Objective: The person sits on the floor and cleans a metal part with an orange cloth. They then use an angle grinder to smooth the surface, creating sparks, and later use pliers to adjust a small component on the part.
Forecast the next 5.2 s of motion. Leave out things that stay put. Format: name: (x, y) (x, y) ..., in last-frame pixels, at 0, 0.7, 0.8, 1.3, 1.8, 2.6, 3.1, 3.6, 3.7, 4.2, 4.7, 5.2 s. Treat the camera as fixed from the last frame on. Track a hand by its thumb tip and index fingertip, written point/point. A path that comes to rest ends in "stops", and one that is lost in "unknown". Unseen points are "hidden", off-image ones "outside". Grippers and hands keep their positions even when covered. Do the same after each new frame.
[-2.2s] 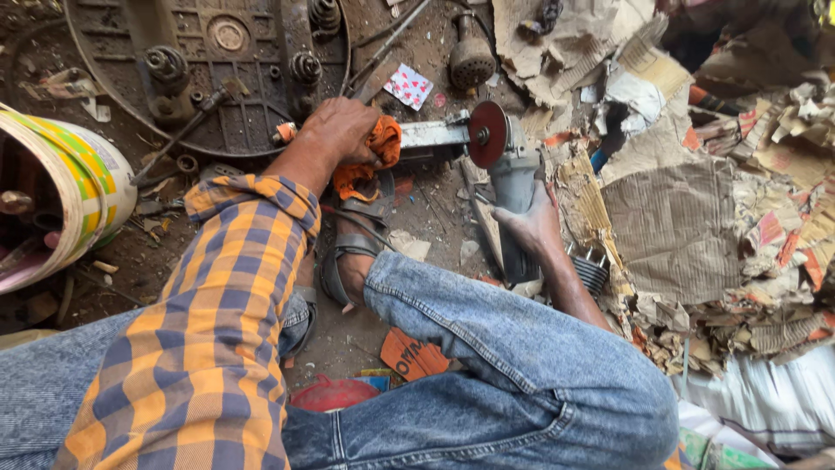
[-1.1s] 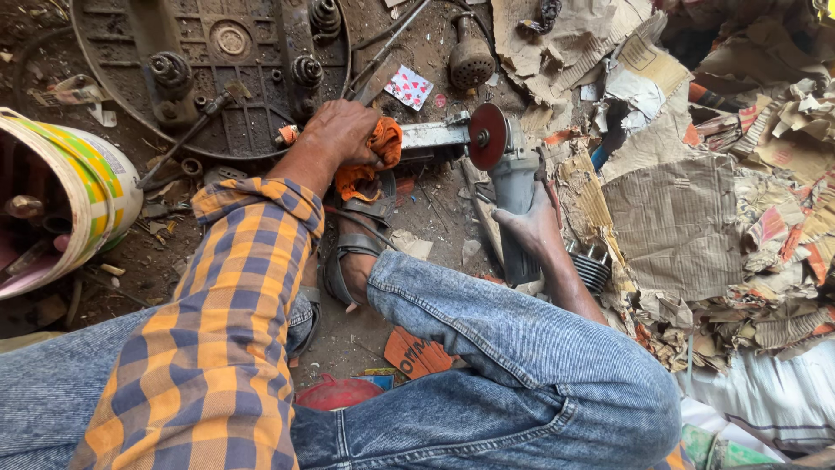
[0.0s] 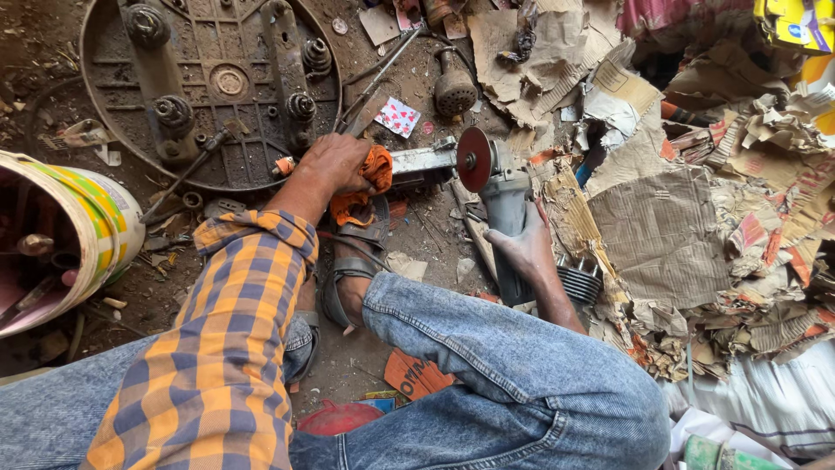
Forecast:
angle grinder with red disc: (504, 209) (496, 215) (494, 210) (491, 207) (490, 206) (489, 205) (488, 212) (488, 208) (488, 211) (519, 211) (510, 211) (537, 199)
orange cloth: (365, 181) (368, 188) (367, 183) (365, 180) (367, 180) (367, 183) (366, 183) (364, 182) (364, 183) (365, 183) (361, 177) (360, 152)
long silver metal part: (410, 166) (409, 174) (409, 166) (407, 165) (407, 166) (407, 168) (407, 168) (408, 167) (407, 168) (410, 171) (409, 165) (418, 144)
left hand: (368, 194)/(355, 159) (370, 197)/(359, 161) (370, 197)/(362, 160) (368, 192)/(355, 158) (368, 194)/(354, 159) (369, 196)/(355, 161) (369, 196)/(355, 159) (369, 196)/(356, 158) (368, 195)/(356, 158) (366, 197)/(359, 156) (363, 187)/(356, 149) (366, 147)/(362, 116)
right hand: (488, 236)/(514, 206) (479, 237)/(509, 210) (479, 237)/(511, 208) (474, 232)/(514, 203) (467, 228)/(514, 202) (465, 226)/(508, 207) (467, 233)/(509, 208) (466, 231)/(515, 205) (468, 234)/(514, 205) (496, 237)/(528, 212) (495, 239)/(524, 213) (519, 219)/(545, 196)

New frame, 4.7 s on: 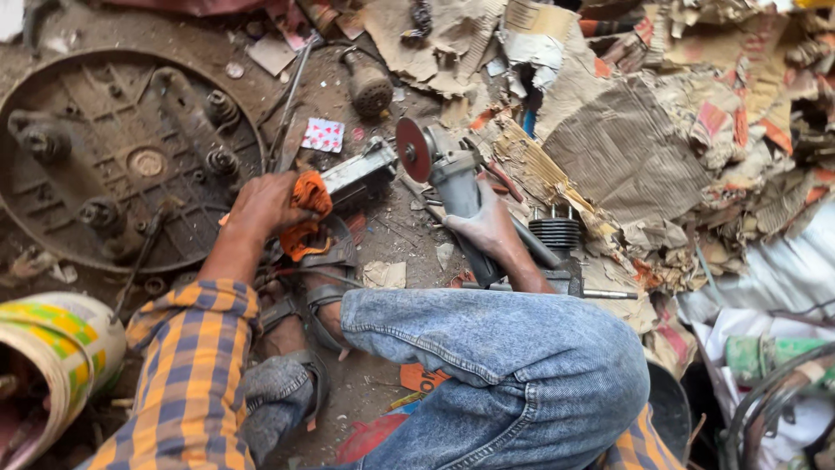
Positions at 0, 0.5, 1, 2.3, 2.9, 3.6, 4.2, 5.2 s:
angle grinder with red disc: (455, 189) (476, 168) (552, 160) (504, 182) (488, 230) (435, 256) (432, 254) (438, 260)
orange cloth: (308, 209) (291, 190) (352, 171) (369, 251) (302, 211) (108, 319) (105, 313) (188, 211)
long silver metal part: (348, 180) (344, 159) (379, 155) stops
left hand: (313, 218)/(293, 185) (292, 184)/(279, 156) (345, 155)/(351, 133) (452, 278)/(438, 221) (317, 211)/(302, 192) (139, 300)/(118, 257) (144, 291)/(122, 256) (179, 215)/(166, 179)
right hand: (448, 222)/(471, 184) (460, 196)/(483, 162) (529, 184)/(525, 160) (478, 197)/(481, 177) (463, 250)/(479, 227) (423, 278)/(444, 253) (420, 275)/(442, 259) (496, 247)/(500, 245)

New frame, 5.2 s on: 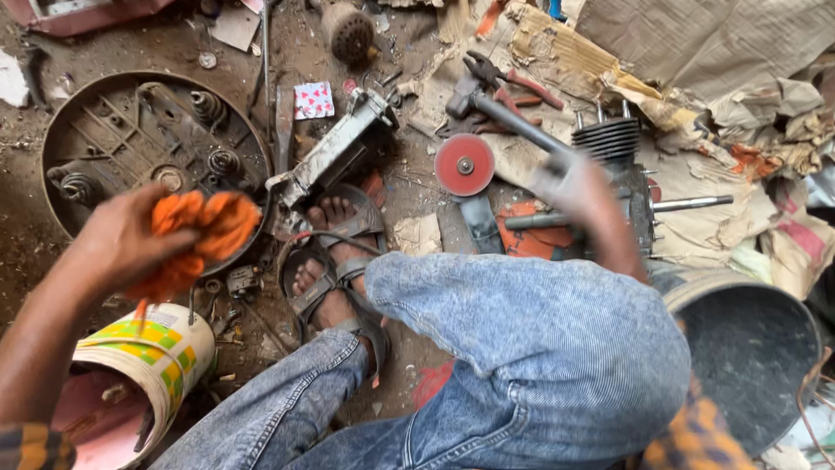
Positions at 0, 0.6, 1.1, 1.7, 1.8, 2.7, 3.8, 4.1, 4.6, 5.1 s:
orange cloth: (202, 235) (322, 177) (320, 176) (322, 178) (325, 178) (327, 178) (323, 176) (318, 169) (314, 170) (323, 172)
red-handled pliers: (510, 84) (468, 90) (330, 117) (301, 189) (313, 183) (279, 197) (306, 189) (362, 160) (352, 185) (361, 189)
left hand: (192, 243)/(175, 211) (322, 194)/(301, 155) (322, 197)/(298, 157) (325, 200)/(300, 160) (325, 200)/(300, 160) (331, 201)/(306, 164) (333, 200)/(305, 163) (327, 194)/(304, 158) (323, 193)/(301, 163) (327, 201)/(302, 163)
right hand: (530, 182)/(537, 178) (519, 84)/(517, 88) (499, 115)/(485, 110) (451, 188)/(445, 191) (472, 177)/(477, 173) (449, 180)/(442, 161) (462, 186)/(453, 183) (491, 164)/(488, 153) (444, 189)/(424, 184) (393, 187)/(383, 191)

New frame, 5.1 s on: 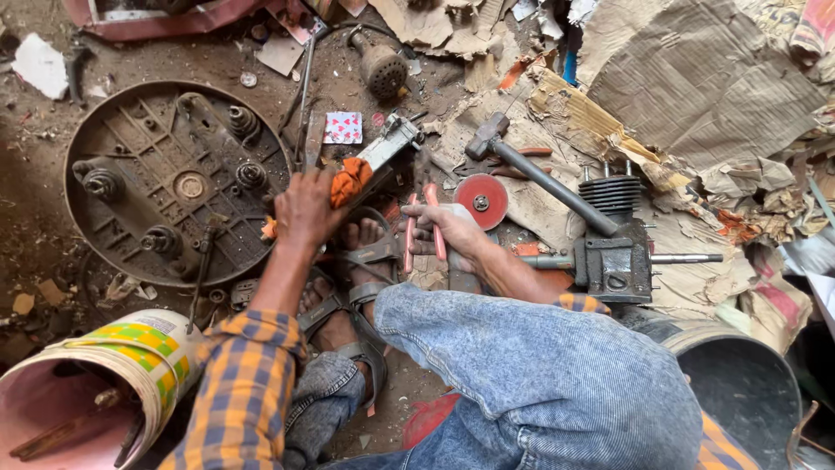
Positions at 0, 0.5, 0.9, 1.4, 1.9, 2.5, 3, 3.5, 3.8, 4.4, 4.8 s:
orange cloth: (347, 183) (361, 192) (363, 191) (364, 189) (361, 189) (357, 186) (321, 182) (308, 215) (314, 227) (304, 173) (323, 167)
long silver metal part: (378, 154) (374, 155) (376, 154) (377, 154) (376, 151) (373, 149) (346, 146) (362, 212) (372, 234) (352, 174) (346, 153)
red-handled pliers: (423, 206) (420, 184) (421, 177) (413, 161) (407, 170) (404, 171) (380, 134) (442, 133) (468, 162) (437, 117) (424, 128)
left hand: (346, 211)/(328, 172) (356, 224)/(338, 188) (350, 219)/(336, 177) (336, 217)/(338, 175) (342, 222)/(334, 175) (350, 224)/(332, 175) (340, 208)/(314, 185) (321, 243)/(312, 225) (314, 260)/(309, 243) (302, 209)/(286, 175) (310, 202)/(296, 180)
right hand: (417, 207)/(406, 210) (418, 178)/(406, 191) (420, 176)/(409, 185) (415, 152)/(402, 171) (401, 174)/(398, 173) (394, 176)/(392, 179) (393, 174)/(402, 145) (443, 156)/(448, 137) (485, 174)/(475, 135) (474, 70)/(440, 82) (443, 116)/(468, 115)

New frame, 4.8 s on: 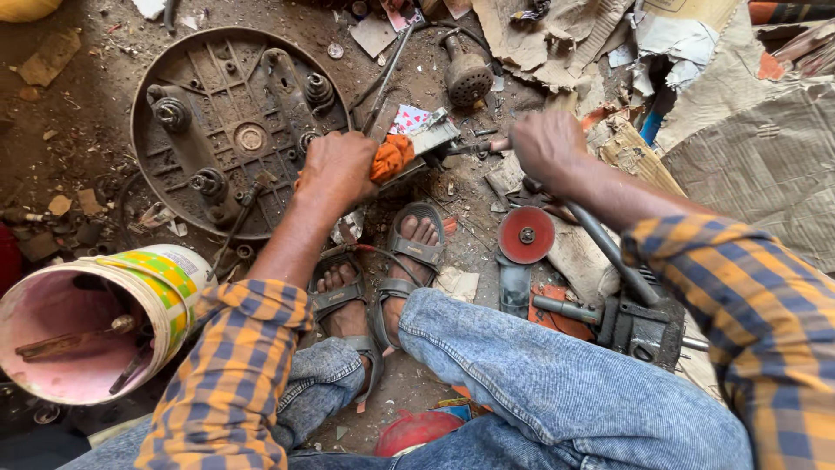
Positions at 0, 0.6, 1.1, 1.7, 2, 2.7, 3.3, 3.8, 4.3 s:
red-handled pliers: (493, 146) (495, 162) (485, 155) (513, 144) (503, 147) (498, 136) (501, 152) (500, 162) (497, 148)
left hand: (364, 189)/(357, 163) (367, 185)/(365, 164) (385, 189)/(377, 175) (380, 194)/(359, 165) (381, 194)/(361, 166) stops
right hand: (517, 140)/(542, 147) (513, 175)/(534, 177) (498, 182)/(488, 160) (544, 173)/(519, 150) (543, 171)/(509, 147) (518, 155)/(516, 146) (524, 181)/(512, 178) (528, 184)/(509, 185) (531, 171)/(510, 147)

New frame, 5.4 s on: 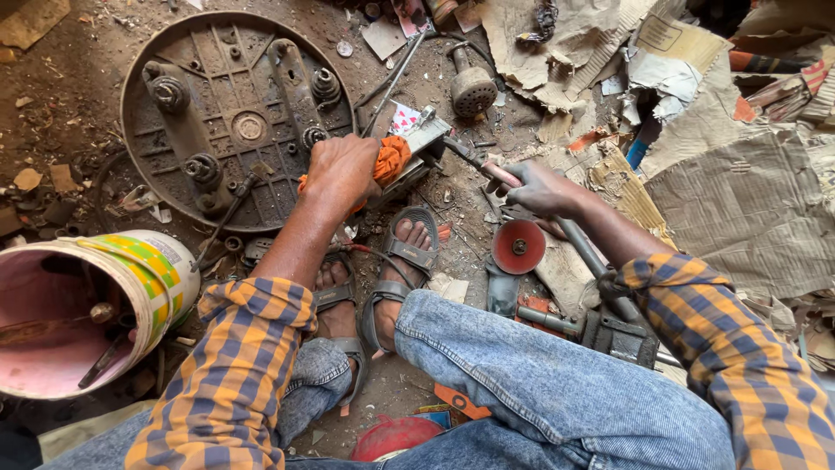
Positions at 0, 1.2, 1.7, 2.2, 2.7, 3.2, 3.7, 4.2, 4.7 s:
orange cloth: (389, 161) (387, 163) (393, 161) (393, 161) (393, 159) (396, 158) (394, 161) (393, 160) (365, 171)
long silver metal part: (415, 150) (416, 151) (416, 149) (418, 147) (418, 141) (422, 142) (420, 144) (421, 143) (398, 150)
red-handled pliers: (488, 168) (491, 171) (488, 171) (497, 157) (559, 150) stops
left hand: (375, 198)/(361, 166) (370, 196)/(358, 168) (374, 193)/(363, 172) (381, 198)/(366, 168) (377, 193)/(362, 167) (373, 186)/(367, 167) (371, 186)/(366, 169) (371, 182)/(366, 163) (363, 199)/(328, 92)
right hand: (516, 198)/(497, 190) (508, 196)/(503, 189) (506, 200)/(491, 194) (526, 190)/(499, 158) (499, 157)/(500, 152) (454, 145)/(453, 155) (452, 145)/(451, 155) (452, 209)/(486, 199) (391, 164)/(389, 156)

